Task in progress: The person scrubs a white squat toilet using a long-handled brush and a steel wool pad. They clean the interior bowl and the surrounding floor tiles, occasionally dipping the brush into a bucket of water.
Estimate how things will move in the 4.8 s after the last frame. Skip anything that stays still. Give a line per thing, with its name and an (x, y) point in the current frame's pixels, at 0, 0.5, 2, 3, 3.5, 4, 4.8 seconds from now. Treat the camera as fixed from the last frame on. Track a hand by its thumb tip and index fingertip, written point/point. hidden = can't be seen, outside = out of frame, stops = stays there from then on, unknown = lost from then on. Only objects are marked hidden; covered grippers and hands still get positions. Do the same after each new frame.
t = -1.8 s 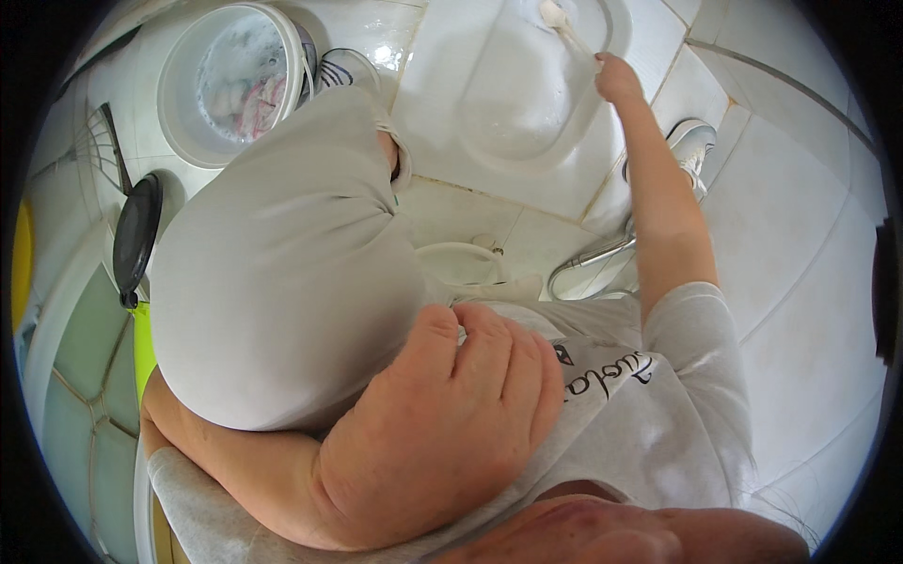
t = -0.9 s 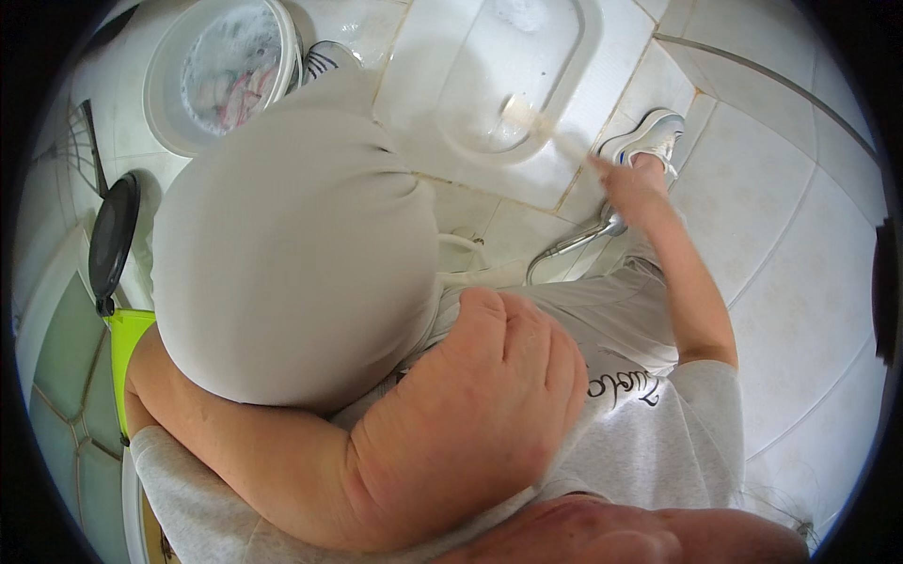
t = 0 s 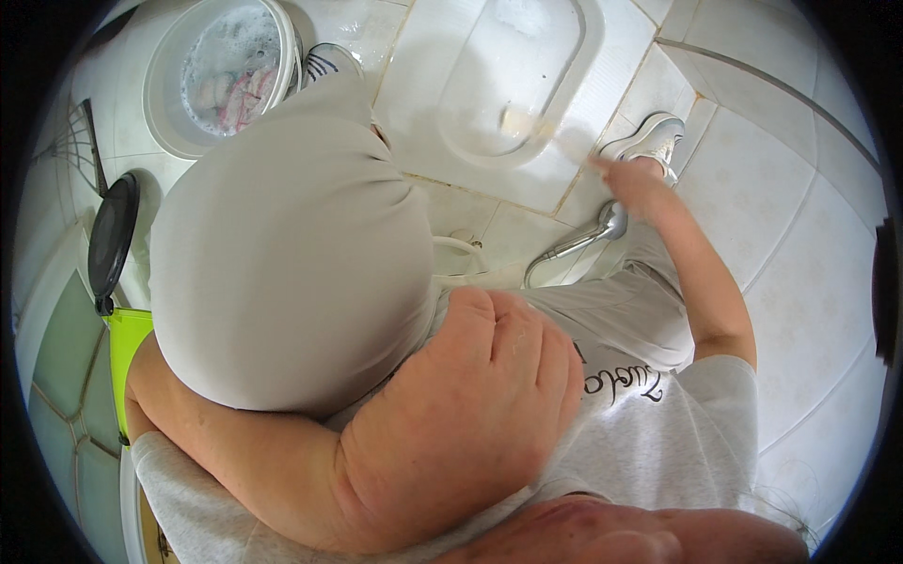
cream long-handled toilet brush: (569, 145) (578, 129) (531, 188) (511, 177) (557, 80) (516, 80) (497, 191)
left hand: (505, 387)/(523, 347) (507, 381)/(525, 342) (521, 383)/(528, 345) (510, 379)/(530, 348) (496, 360)/(517, 324) (513, 355)/(540, 313) (502, 379)/(536, 341)
right hand: (616, 174)/(597, 156) (627, 171)/(608, 150) (567, 212)/(555, 196) (543, 205)/(529, 194) (561, 87)/(553, 83) (521, 92)/(512, 91) (508, 210)/(509, 229)

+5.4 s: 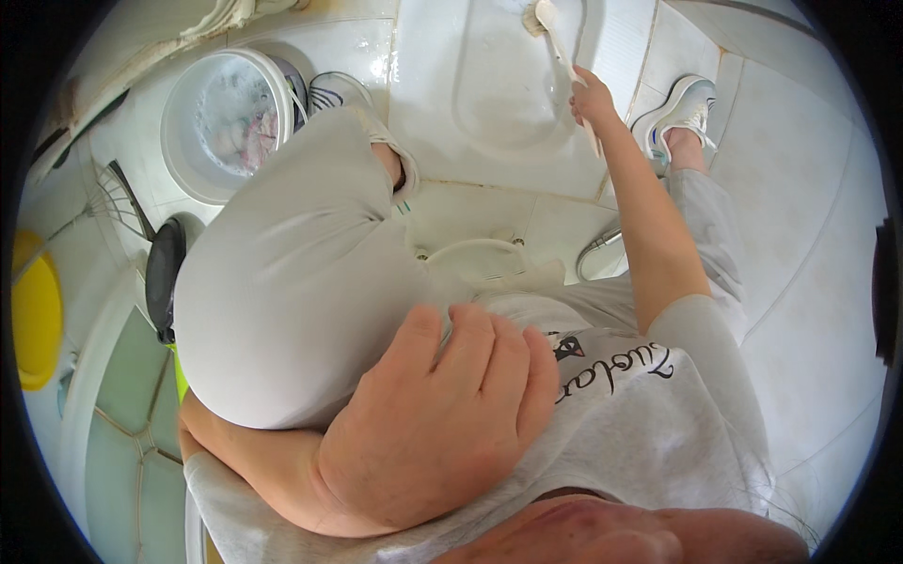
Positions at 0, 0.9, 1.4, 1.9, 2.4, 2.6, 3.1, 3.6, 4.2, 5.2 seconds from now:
cream long-handled toilet brush: (569, 66) (502, 135) (514, 38) (510, 142) (506, 157) (501, 106) (505, 164) (498, 110) (492, 105) (522, 30)
left hand: (486, 386)/(520, 347) (487, 387)/(532, 330) (481, 373)/(531, 313) (484, 381)/(530, 316) (483, 383)/(526, 322) (487, 383)/(530, 321) (493, 380)/(533, 320) (494, 374)/(530, 312) (495, 373)/(535, 315) (485, 377)/(516, 319)
right hand: (570, 84)/(568, 70) (496, 175)/(496, 184) (498, 64)/(507, 77) (529, 177)/(539, 178) (523, 189)/(532, 192) (515, 148)/(521, 154) (517, 192)/(524, 197) (500, 154)/(516, 168) (494, 153)/(504, 165) (529, 53)/(521, 55)

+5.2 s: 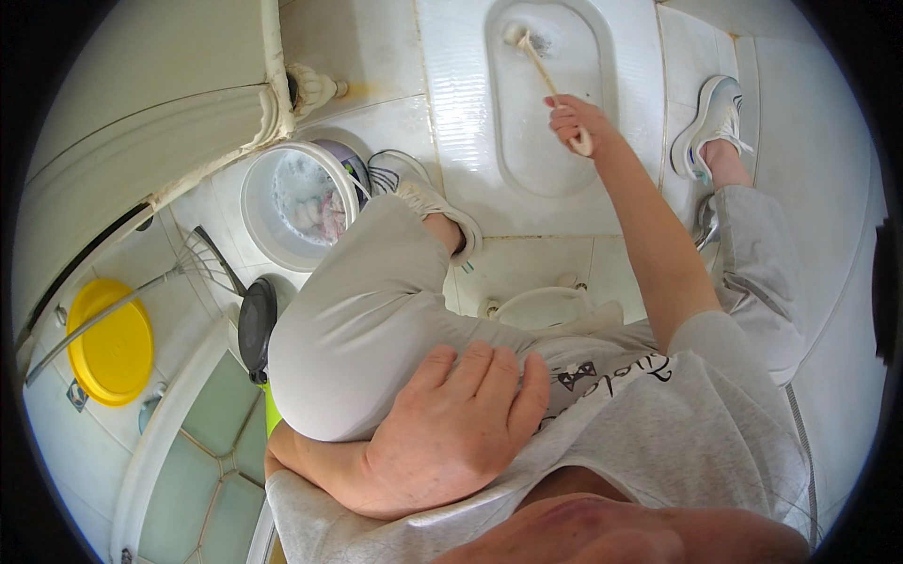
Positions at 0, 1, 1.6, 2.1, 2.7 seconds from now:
cream long-handled toilet brush: (546, 79) (574, 86) (610, 68) (605, 25) (584, 24)
left hand: (503, 412)/(526, 365) (499, 422)/(527, 372) (505, 424)/(531, 382) stops
right hand: (558, 101)/(552, 104) (581, 124)/(586, 132) (616, 115)/(619, 105) (614, 63)/(613, 41) (608, 60)/(604, 38)

